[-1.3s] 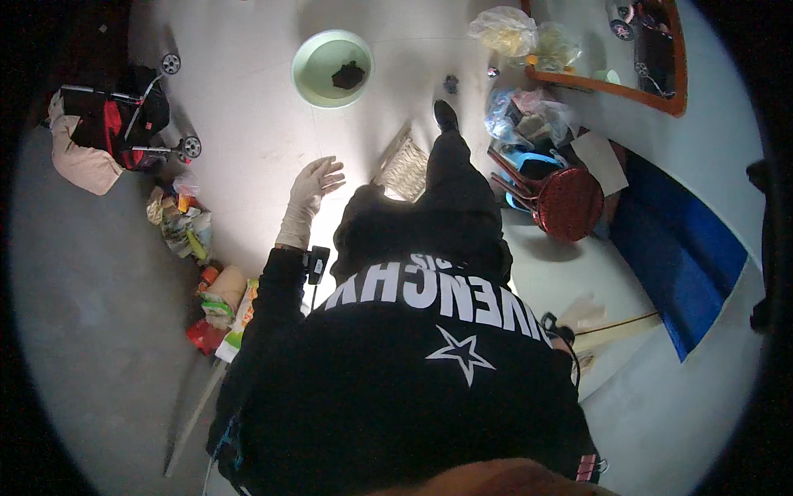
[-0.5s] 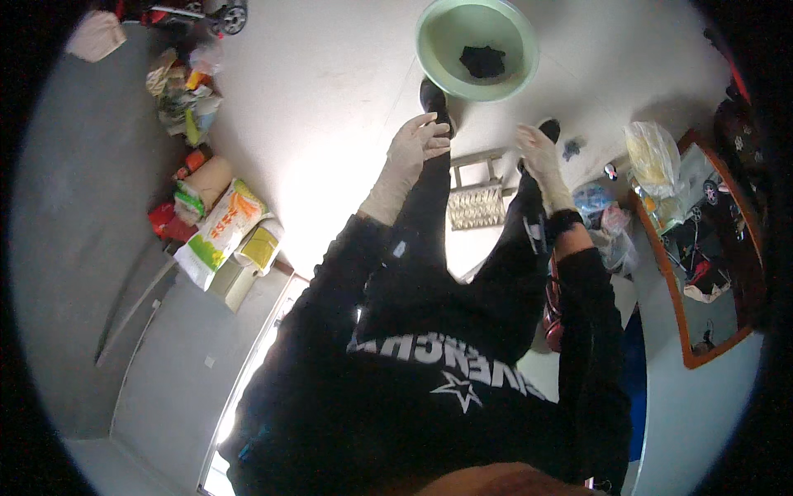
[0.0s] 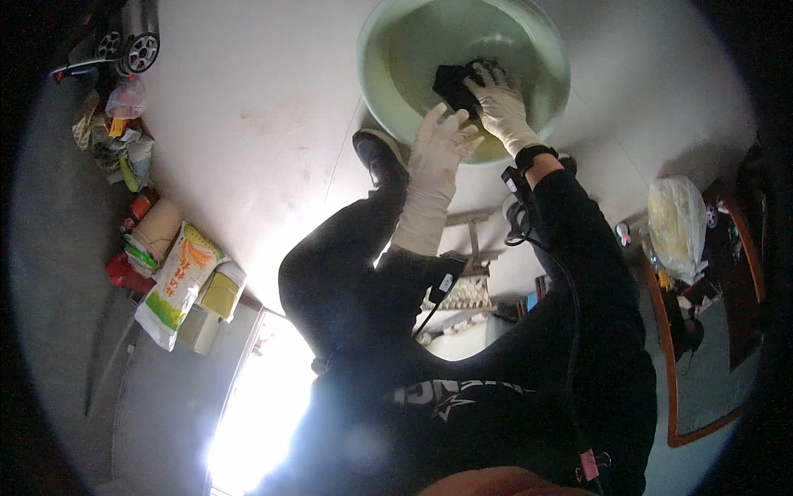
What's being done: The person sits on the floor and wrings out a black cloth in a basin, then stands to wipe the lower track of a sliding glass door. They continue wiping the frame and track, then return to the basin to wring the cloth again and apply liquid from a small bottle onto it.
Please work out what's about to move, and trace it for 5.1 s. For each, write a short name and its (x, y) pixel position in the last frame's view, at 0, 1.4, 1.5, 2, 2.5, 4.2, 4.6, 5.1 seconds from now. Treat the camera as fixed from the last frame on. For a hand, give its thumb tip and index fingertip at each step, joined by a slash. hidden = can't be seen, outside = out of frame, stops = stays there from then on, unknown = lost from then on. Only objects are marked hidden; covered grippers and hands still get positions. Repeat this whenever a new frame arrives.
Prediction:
black cloth: (461, 84) (462, 93) (466, 93) (460, 97) (455, 79) (461, 105) (462, 122) (465, 133)
left hand: (440, 122)/(444, 109) (442, 86)/(435, 90) (447, 85)/(437, 90) (441, 84)/(460, 77) (453, 81)/(443, 79) (447, 88)/(459, 82) (468, 113)/(461, 93) (461, 102)/(473, 91)
right hand: (488, 102)/(468, 76) (477, 77)/(483, 71) (485, 77)/(491, 68) (452, 82)/(455, 86) (484, 89)/(493, 79) (482, 93)/(489, 69) (474, 124)/(482, 88) (462, 116)/(446, 106)

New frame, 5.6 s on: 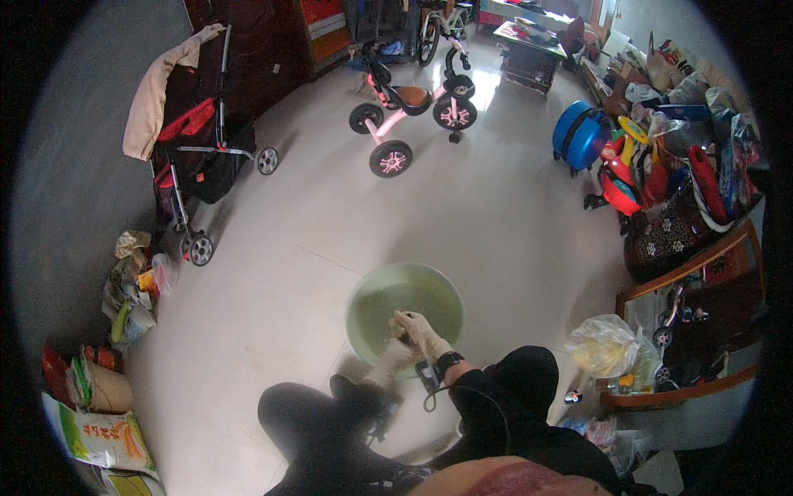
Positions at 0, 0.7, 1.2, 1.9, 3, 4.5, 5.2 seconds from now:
black cloth: (404, 336) (401, 333) (399, 339) (388, 325) (396, 335) (422, 339) (403, 354)
left hand: (423, 343)/(420, 331) (412, 342)/(417, 342) (412, 338)/(406, 324) (382, 320)/(385, 317) (368, 311)/(371, 311) (390, 328)/(374, 315) (377, 340)/(376, 324)
right hand: (397, 314)/(393, 321) (394, 313)/(390, 317) (390, 308)/(391, 322) (411, 300)/(399, 306) (406, 326)/(404, 312) (425, 330)/(425, 320) (405, 353)/(412, 340)

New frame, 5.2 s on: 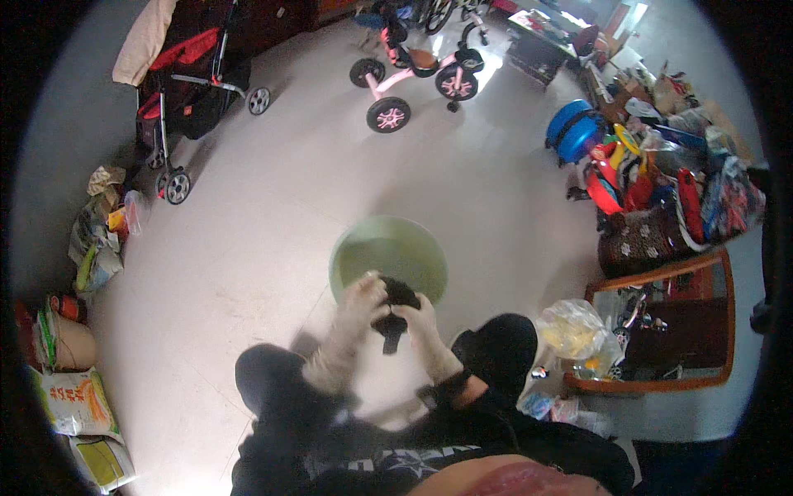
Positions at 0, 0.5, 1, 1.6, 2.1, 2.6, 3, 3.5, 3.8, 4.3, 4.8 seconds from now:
black cloth: (395, 308) (378, 314) (420, 290) (578, 205) (565, 203) (335, 244) (305, 256) (353, 241) (366, 256) (313, 274) (300, 306)
left hand: (375, 290)/(371, 274) (359, 300)/(361, 295) (374, 302)/(375, 300) (352, 291)/(350, 303) (245, 303)/(255, 320) (174, 477)/(190, 478) outside outside outside outside outside
right hand: (395, 307)/(402, 295) (377, 331)/(376, 327) (425, 293)/(414, 289) (589, 203)/(554, 191) (581, 197)/(545, 188) (376, 259)/(352, 243) (314, 259)/(303, 252) (368, 234)/(349, 224) (393, 252)/(357, 242) (291, 257)/(314, 242) (307, 301)/(304, 291)

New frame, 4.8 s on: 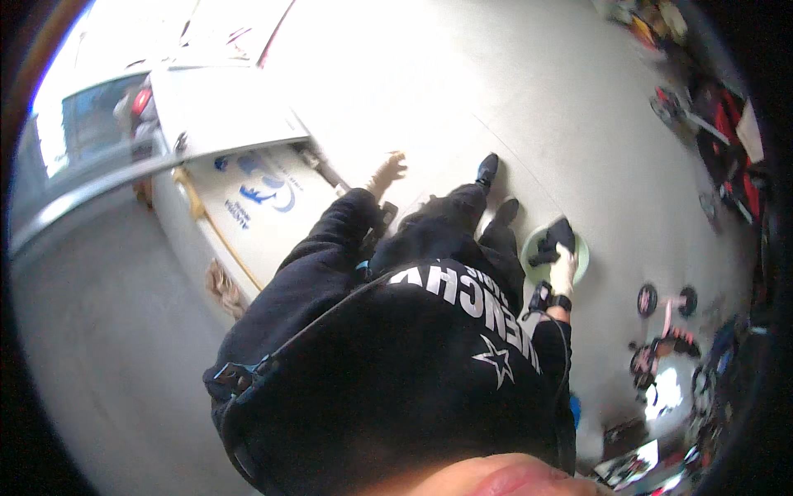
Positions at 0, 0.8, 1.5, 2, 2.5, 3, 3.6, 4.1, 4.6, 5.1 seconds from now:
black cloth: (554, 241) (514, 119) outside outside outside outside outside outside outside outside
left hand: (399, 153)/(405, 152) (318, 158)/(326, 162) (279, 108)/(291, 111) (271, 101)/(273, 100) (212, 39)/(219, 39) (207, 45)/(213, 45) (186, 31)/(193, 31) (179, 30)/(185, 29) (178, 33)/(183, 32) (170, 34)/(174, 33)
right hand: (554, 250)/(560, 242) (517, 115)/(519, 115) outside outside outside outside outside outside outside outside

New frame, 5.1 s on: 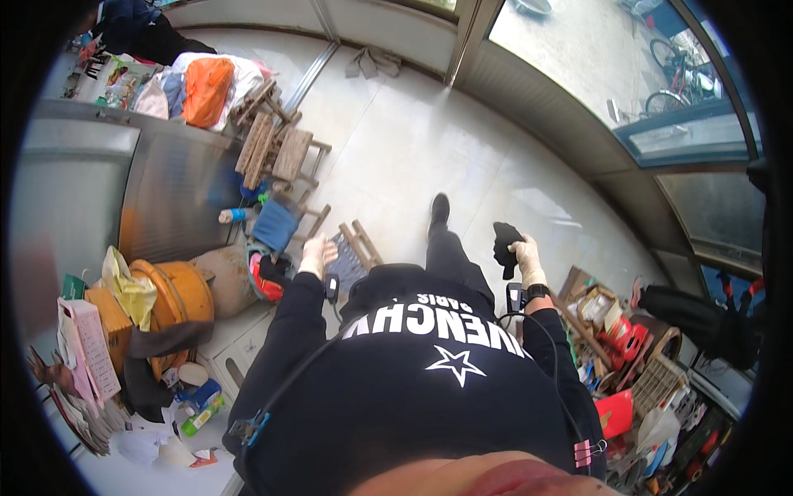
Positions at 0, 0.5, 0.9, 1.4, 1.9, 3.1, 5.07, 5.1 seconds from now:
black cloth: (506, 247) (489, 57) (499, 15) (486, 32) (443, 21) (409, 18) (378, 12) (384, 11)
left hand: (322, 232)/(328, 238) (326, 228)/(334, 234) (327, 180)/(336, 187) (326, 137)/(333, 148) (326, 107)/(333, 119) (326, 113)/(331, 124) (318, 115)/(323, 125) (317, 114)/(322, 124)
right hand: (511, 248)/(512, 237) (501, 53)/(495, 45) (508, 13)/(508, 5) (491, 32)/(495, 29) (453, 22)/(451, 17) (416, 24)/(421, 21) (393, 12)/(387, 5) (398, 12)/(390, 4)

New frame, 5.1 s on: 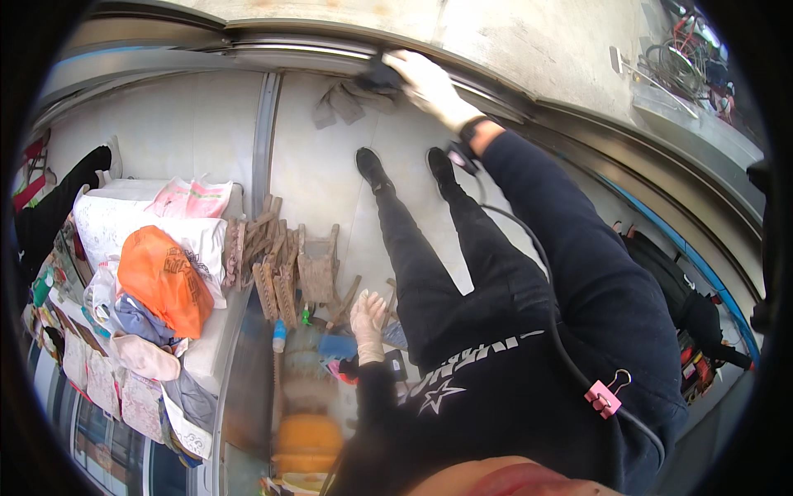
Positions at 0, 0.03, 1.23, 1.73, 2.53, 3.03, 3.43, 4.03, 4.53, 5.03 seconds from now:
black cloth: (379, 78) (394, 81) (242, 61) (289, 57) (285, 60) (312, 190) (347, 238) (351, 234) (361, 244) (363, 244)
left hand: (363, 297)/(367, 293) (362, 297)/(366, 292) (362, 304)/(368, 296) (362, 299)/(370, 290) (325, 261)/(336, 256) (321, 203)/(298, 187) (358, 246)/(346, 228) (357, 231)/(354, 223) (375, 241)/(363, 232) (372, 240)/(362, 234)
right hand: (410, 76)/(395, 60) (423, 81)/(404, 63) (251, 49)/(236, 45) (310, 54)/(298, 54) (300, 53)/(292, 51) (269, 98)/(260, 75) (241, 53)/(250, 42) (251, 48)/(256, 48) (251, 47)/(250, 36) (247, 52)/(252, 36)

